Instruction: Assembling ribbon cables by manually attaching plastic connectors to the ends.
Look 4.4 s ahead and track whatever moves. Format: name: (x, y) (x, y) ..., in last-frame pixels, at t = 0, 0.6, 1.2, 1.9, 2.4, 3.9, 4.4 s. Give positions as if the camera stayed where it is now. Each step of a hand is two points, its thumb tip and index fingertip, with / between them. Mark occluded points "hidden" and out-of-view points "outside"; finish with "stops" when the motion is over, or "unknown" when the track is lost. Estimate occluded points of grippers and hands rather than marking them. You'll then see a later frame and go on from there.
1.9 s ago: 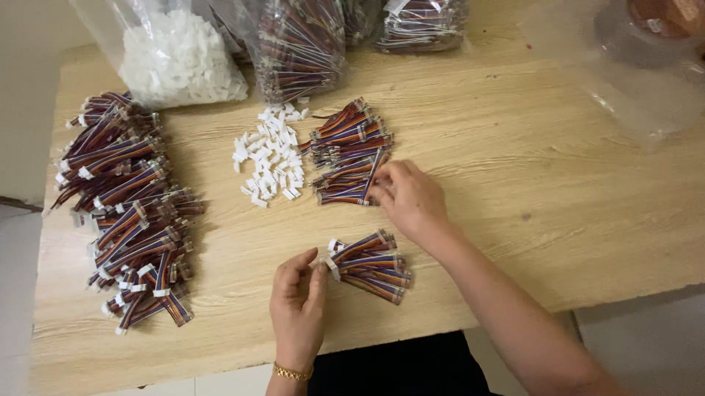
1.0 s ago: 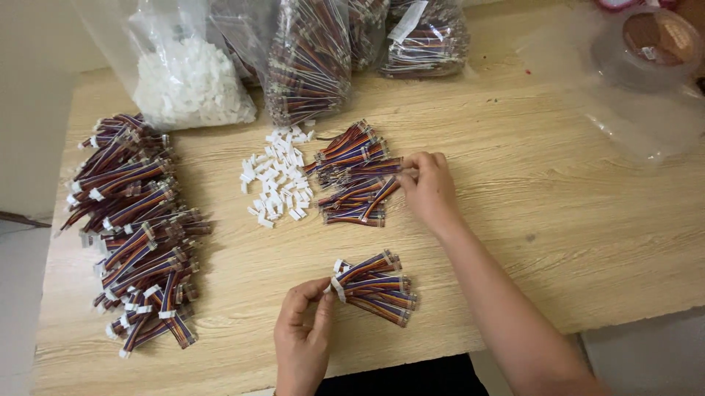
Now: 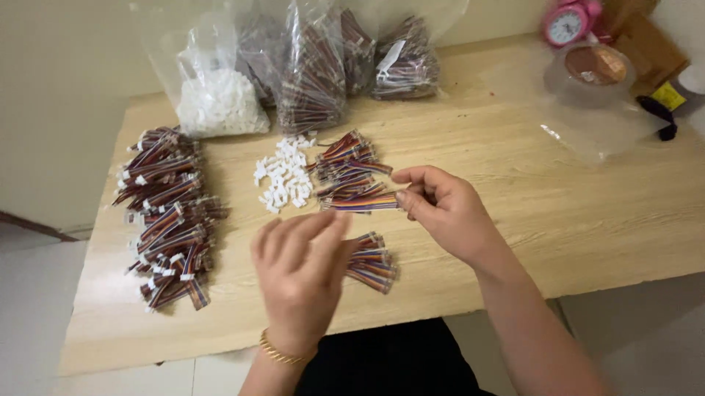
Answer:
multicolored ribbon cable: (367, 202) (363, 250) (368, 256) (379, 235) (366, 251) (362, 241) (353, 236)
left hand: (358, 237)/(346, 219) (361, 266)/(366, 266) (372, 259)/(378, 263) (361, 254)/(365, 258) (362, 255)/(365, 254) (353, 240)/(355, 243) (292, 219)/(281, 213)
right hand: (399, 195)/(393, 180) (378, 245)/(371, 228) (376, 234)/(370, 232) (397, 217)/(396, 200) (371, 249)/(378, 253) (363, 247)/(359, 251) (355, 235)/(355, 241)

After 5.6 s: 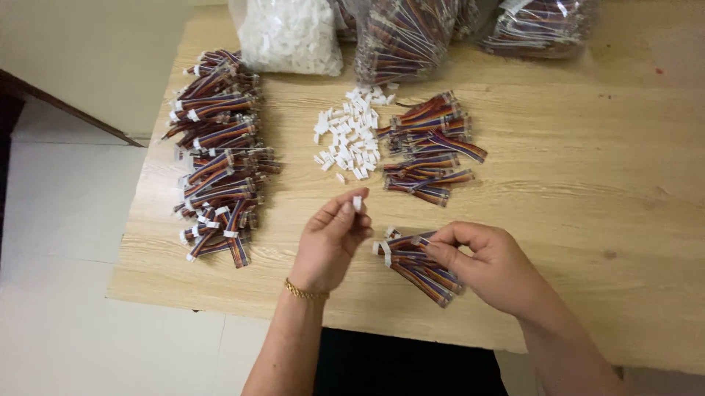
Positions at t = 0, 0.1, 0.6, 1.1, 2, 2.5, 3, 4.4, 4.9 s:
multicolored ribbon cable: (430, 242) (426, 246) (426, 257) (430, 263) stops
small white plastic connector: (357, 204) (374, 216) (404, 247) (412, 255) (418, 256) stops
left hand: (351, 206)/(364, 192) (366, 216)/(383, 202) (393, 243)/(410, 229) (401, 249)/(419, 234) (411, 255)/(423, 239) (411, 258)/(419, 241) stops
right hand: (430, 248)/(428, 251) (429, 250)/(428, 255) (428, 263)/(431, 269) (436, 269)/(437, 279) (444, 269)/(450, 278) (441, 272)/(445, 278) (445, 269)/(455, 284) (448, 269)/(453, 277) (451, 270)/(454, 277)

